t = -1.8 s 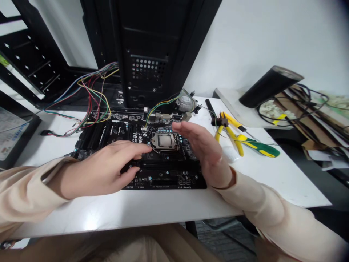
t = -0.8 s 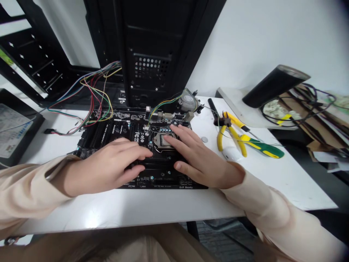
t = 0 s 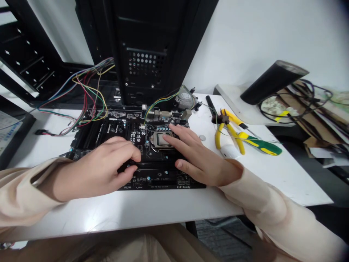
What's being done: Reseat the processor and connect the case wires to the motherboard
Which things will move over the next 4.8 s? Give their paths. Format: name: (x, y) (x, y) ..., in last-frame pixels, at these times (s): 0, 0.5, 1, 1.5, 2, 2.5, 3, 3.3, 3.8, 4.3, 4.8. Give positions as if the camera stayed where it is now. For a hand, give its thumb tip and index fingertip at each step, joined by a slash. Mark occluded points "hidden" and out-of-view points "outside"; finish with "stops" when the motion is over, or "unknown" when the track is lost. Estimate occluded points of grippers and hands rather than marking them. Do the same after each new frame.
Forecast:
left hand: (133, 162)/(136, 164) (133, 162)/(143, 150) (132, 162)/(144, 149) (133, 162)/(144, 156) (134, 161)/(143, 156) (135, 162)/(144, 157) (137, 164)/(143, 161) (140, 164)/(145, 159) (139, 164)/(141, 164) stops
right hand: (174, 164)/(162, 139) (185, 156)/(168, 133) (187, 155)/(167, 133) (187, 149)/(167, 133) (187, 151)/(167, 133) (189, 150)/(168, 131) (203, 145)/(174, 124) (184, 144)/(170, 126) (171, 155)/(160, 134) (171, 160)/(161, 136) (173, 162)/(162, 138)

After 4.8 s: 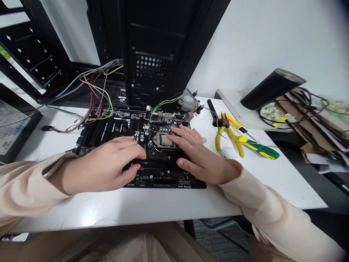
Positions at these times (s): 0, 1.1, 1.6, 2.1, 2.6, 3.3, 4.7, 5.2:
left hand: (139, 160)/(143, 162) (139, 161)/(148, 156) (140, 161)/(148, 158) (141, 161)/(148, 159) (143, 161)/(147, 160) (141, 159)/(140, 168) (138, 163)/(146, 157) (141, 165)/(148, 158)
right hand: (175, 161)/(164, 138) (197, 145)/(175, 134) (211, 147)/(175, 135) (202, 132)/(177, 132) (175, 147)/(164, 137) (175, 155)/(165, 134) (184, 138)/(176, 126) (185, 137)/(179, 125)

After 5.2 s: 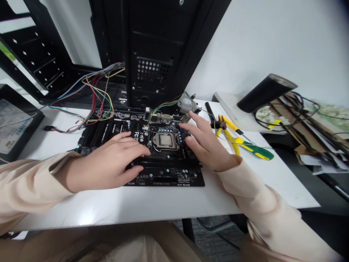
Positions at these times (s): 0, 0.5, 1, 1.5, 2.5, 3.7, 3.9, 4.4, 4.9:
left hand: (141, 164)/(148, 158) (141, 164)/(149, 158) (142, 164)/(150, 157) (142, 165)/(148, 158) (141, 169)/(154, 151) (145, 173)/(154, 137) (141, 163)/(155, 137) (142, 167)/(154, 144) (143, 167)/(153, 148)
right hand: (184, 138)/(178, 126) (175, 165)/(167, 155) (171, 166)/(167, 160) (184, 146)/(182, 148) (177, 155)/(170, 146) (199, 140)/(201, 144) (199, 140)/(199, 142) (199, 131)/(195, 126) (219, 116)/(223, 107)

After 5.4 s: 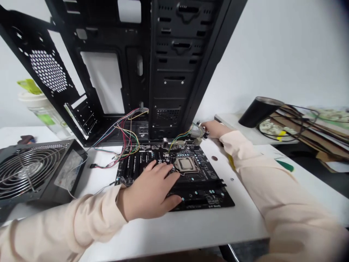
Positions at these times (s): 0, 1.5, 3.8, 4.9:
thin green and yellow wire with connector: hidden (277, 180) (258, 232) (220, 202)
left hand: (179, 196)/(178, 176) (209, 135)/(213, 138) (168, 191)/(171, 195) (168, 197)/(167, 196)
right hand: (207, 134)/(199, 129) (284, 116)/(273, 130) (196, 175)/(183, 176) (166, 185)/(169, 186)

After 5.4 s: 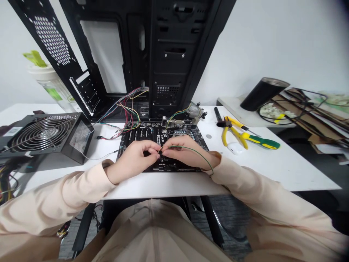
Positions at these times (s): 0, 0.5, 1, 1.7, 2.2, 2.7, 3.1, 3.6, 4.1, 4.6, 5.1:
thin green and yellow wire with connector: (207, 162) (201, 176) (200, 179) (200, 179) (201, 186) (195, 198) (195, 205) (193, 205) (194, 205) (193, 205) (190, 210)
left hand: (158, 155)/(161, 154) (159, 159)/(160, 161) (159, 159)/(160, 161) (158, 159)/(160, 161) (159, 159)/(160, 162) (158, 161)/(160, 165) (156, 163)/(157, 169) stops
right hand: (162, 152)/(161, 155) (164, 160)/(165, 161) (163, 157)/(166, 157) (165, 157)/(165, 158) (165, 161)/(165, 160) (168, 161)/(165, 157) (168, 163)/(165, 162) (167, 163)/(163, 164) (168, 163)/(163, 165) (169, 162)/(163, 164) (167, 160)/(166, 170)

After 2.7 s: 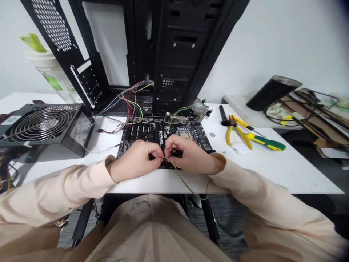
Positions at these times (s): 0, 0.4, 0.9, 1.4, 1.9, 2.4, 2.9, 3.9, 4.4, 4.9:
thin green and yellow wire with connector: (197, 196) (197, 203) (194, 203) (195, 203) (195, 203) (192, 208) (190, 205) (198, 200) stops
left hand: (160, 157)/(162, 161) (158, 159)/(159, 165) (159, 160)/(157, 166) (161, 159)/(157, 166) (161, 159)/(158, 166) (159, 160)/(159, 166) (161, 159)/(161, 164) (159, 160)/(157, 167) (159, 161)/(159, 167) (159, 161)/(162, 165)
right hand: (170, 158)/(168, 153) (170, 160)/(167, 159) (170, 160)/(166, 160) (171, 159)/(166, 161) (171, 159)/(166, 161) (170, 156)/(168, 167) (172, 154)/(169, 163) (169, 159)/(167, 161) (169, 158)/(167, 164) (167, 159)/(167, 167)

